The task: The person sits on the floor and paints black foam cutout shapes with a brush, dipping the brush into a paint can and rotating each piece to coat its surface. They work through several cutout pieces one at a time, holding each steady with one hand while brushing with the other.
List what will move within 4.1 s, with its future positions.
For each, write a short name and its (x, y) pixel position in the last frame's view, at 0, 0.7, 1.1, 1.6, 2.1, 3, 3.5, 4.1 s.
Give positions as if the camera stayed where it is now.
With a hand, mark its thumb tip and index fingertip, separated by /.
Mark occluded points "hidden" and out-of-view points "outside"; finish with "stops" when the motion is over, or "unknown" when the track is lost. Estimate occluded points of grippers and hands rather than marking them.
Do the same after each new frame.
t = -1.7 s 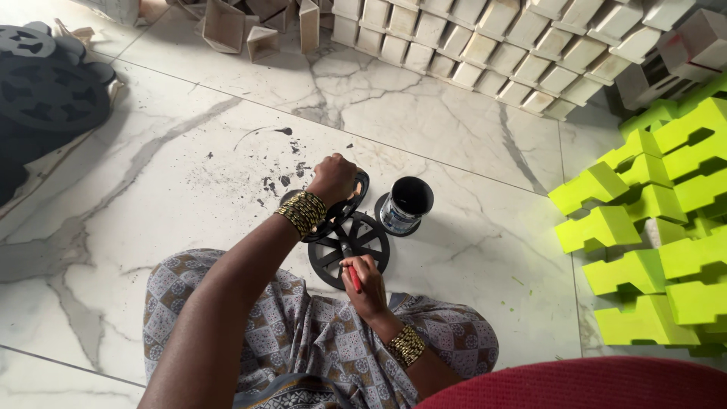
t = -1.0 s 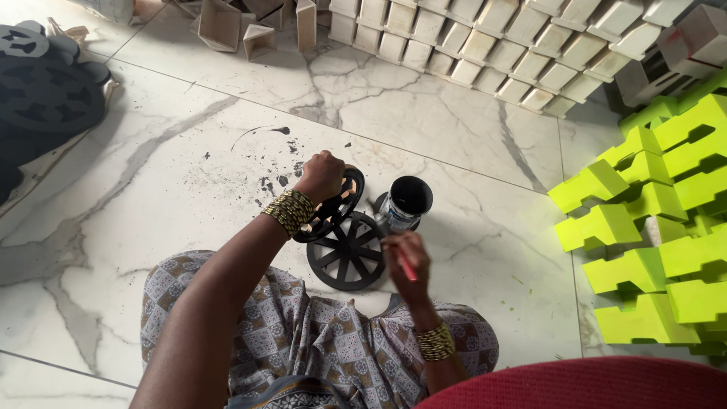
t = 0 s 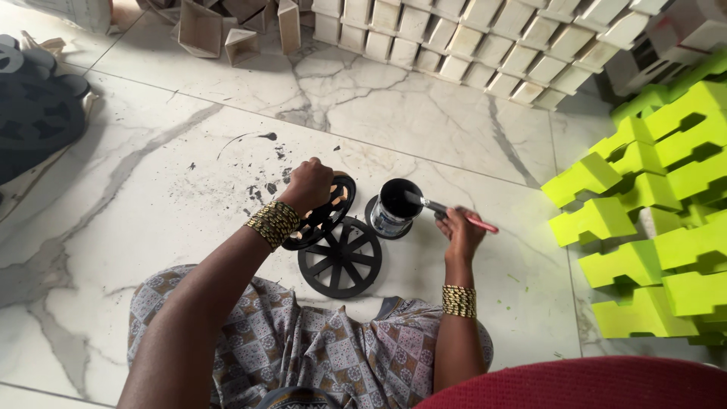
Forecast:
red-handled paintbrush: (451, 212) (460, 223) (402, 235) (374, 236) (382, 242) (386, 227) (389, 233) (373, 240)
left hand: (327, 188)/(321, 182) (332, 181)/(330, 176) (333, 181)/(332, 176) (336, 184)/(334, 178) (337, 187)/(334, 179) (339, 185)/(337, 182) (339, 185)/(337, 181) (330, 185)/(323, 177)
right hand: (451, 209)/(457, 209) (465, 222)/(468, 221) (400, 233)/(405, 231) (372, 240)/(375, 238) (378, 243)/(381, 243) (381, 226)/(388, 224) (385, 231)/(392, 232) (371, 247)/(374, 244)

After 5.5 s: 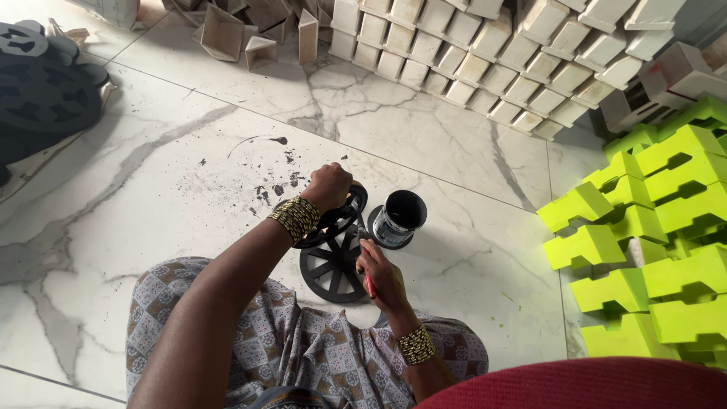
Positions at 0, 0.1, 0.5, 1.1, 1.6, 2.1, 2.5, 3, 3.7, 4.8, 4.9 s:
black wheel cutout with star-shaped holes: (333, 215) (333, 214) (333, 214) (336, 215) (333, 215) (337, 216) (335, 216) (320, 212) (325, 214) (311, 212) (304, 212)
red-handled paintbrush: (365, 257) (366, 256) (377, 256) (364, 257) (365, 254) (390, 245) (376, 247) (388, 229) (378, 231) (394, 240) (401, 237)
left hand: (344, 192)/(341, 185) (343, 191)/(341, 185) (344, 192)/(342, 185) (349, 193)/(347, 187) (342, 193)/(341, 188) (345, 195)/(343, 190) (347, 194)/(346, 189) (325, 184)/(323, 179) (337, 190)/(332, 183) (308, 185)/(308, 183) (294, 182)/(293, 183)
right hand: (368, 270)/(363, 263) (370, 271)/(360, 248) (381, 264)/(374, 258) (371, 271)/(368, 268) (362, 264)/(363, 267) (390, 245)/(389, 251) (383, 252)/(373, 242) (386, 230)/(395, 234) (374, 230)/(381, 234) (392, 241)/(395, 243) (402, 240)/(407, 244)

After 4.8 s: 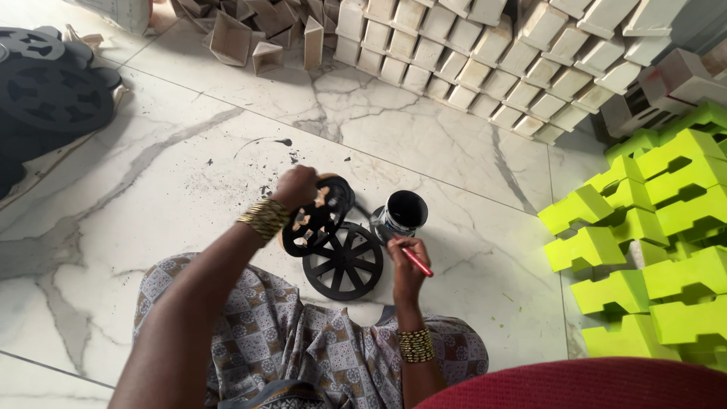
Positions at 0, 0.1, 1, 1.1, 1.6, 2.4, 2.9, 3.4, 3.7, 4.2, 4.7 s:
black wheel cutout with star-shaped holes: (315, 215) (308, 215) (336, 248) (337, 249) (334, 254) (332, 256) (325, 257) stops
red-handled paintbrush: (396, 242) (403, 239) (390, 257) (388, 256) (389, 261) (381, 254) (397, 251) (370, 255) (377, 259) (372, 260) (367, 263)
left hand: (312, 187)/(312, 186) (298, 185)/(297, 186) (308, 230)/(311, 227) (306, 233)/(308, 231) (303, 240)/(303, 237) (300, 244)/(303, 241) (292, 245)/(297, 242) (279, 243)/(282, 241) (282, 246)/(285, 243) stops
right hand: (394, 243)/(397, 246) (404, 242)/(409, 246) (389, 261)/(394, 259) (387, 259)/(391, 258) (390, 263)/(394, 262) (379, 254)/(383, 255) (397, 251)/(402, 252) (364, 257)/(372, 257) (371, 259)/(378, 260) (367, 261)/(375, 261) (363, 270)/(367, 267)

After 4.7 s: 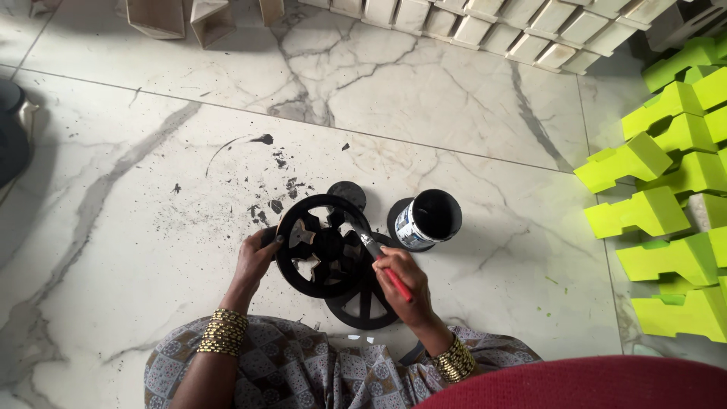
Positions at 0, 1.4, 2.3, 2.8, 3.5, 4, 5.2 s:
black wheel cutout with star-shaped holes: (325, 245) (324, 245) (331, 234) (336, 224) (322, 213) (335, 200) (338, 193)
red-handled paintbrush: (379, 258) (390, 253) (414, 245) (464, 212) (444, 188) (479, 205) (406, 209)
left hand: (282, 238)/(284, 232) (280, 242)/(282, 236) (292, 228)/(289, 213) (320, 214)/(323, 198) (304, 193)/(310, 179) (329, 183)/(329, 167) (333, 177)/(333, 162)
right hand: (376, 266)/(381, 263) (396, 269)/(386, 275) (413, 248)/(420, 249) (462, 209)/(471, 207) (441, 187)/(447, 188) (490, 205)/(492, 208) (401, 206)/(407, 206)

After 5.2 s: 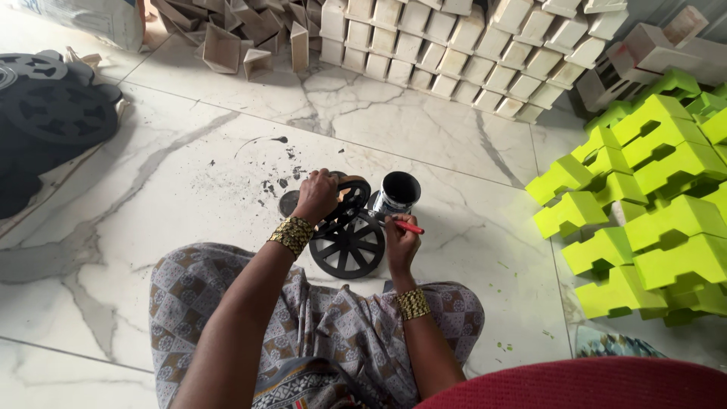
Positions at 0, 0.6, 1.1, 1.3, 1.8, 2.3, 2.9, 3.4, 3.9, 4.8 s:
red-handled paintbrush: (392, 220) (417, 226) (420, 233) (411, 235) (413, 243) (384, 249) (366, 257) (366, 261) (355, 271) (358, 273)
left hand: (335, 193)/(336, 182) (332, 189)/(333, 169) (327, 206)/(340, 172) (316, 204)/(317, 182) (319, 201)/(322, 188) (335, 198)/(336, 192) (344, 198)/(343, 193) (342, 197)/(342, 192) (358, 198)/(343, 192) (342, 198)/(341, 193)
right hand: (388, 217)/(393, 219) (417, 220)/(424, 220) (423, 229)/(431, 231) (416, 231)/(423, 231) (413, 243)/(420, 241) (377, 253)/(383, 250) (362, 261)/(365, 264) (366, 270)/(367, 271) (349, 276)/(357, 274) (352, 277)/(358, 278)

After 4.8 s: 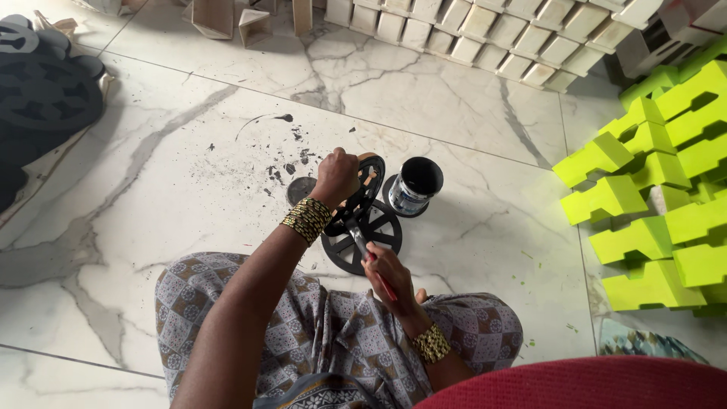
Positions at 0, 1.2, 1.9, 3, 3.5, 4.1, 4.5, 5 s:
left hand: (350, 175)/(350, 169) (368, 179)/(362, 171) (365, 177)/(359, 170) (373, 178)/(362, 168) (371, 174)/(361, 166) (360, 175)/(355, 168) (372, 173)/(357, 167) (369, 175)/(359, 168)
right hand: (364, 264)/(371, 265) (370, 269)/(376, 268) (367, 274)/(366, 271) (363, 265)/(370, 267) (362, 257)/(369, 259) (374, 261)/(380, 265) (376, 274)/(361, 262) (371, 271)/(371, 271)

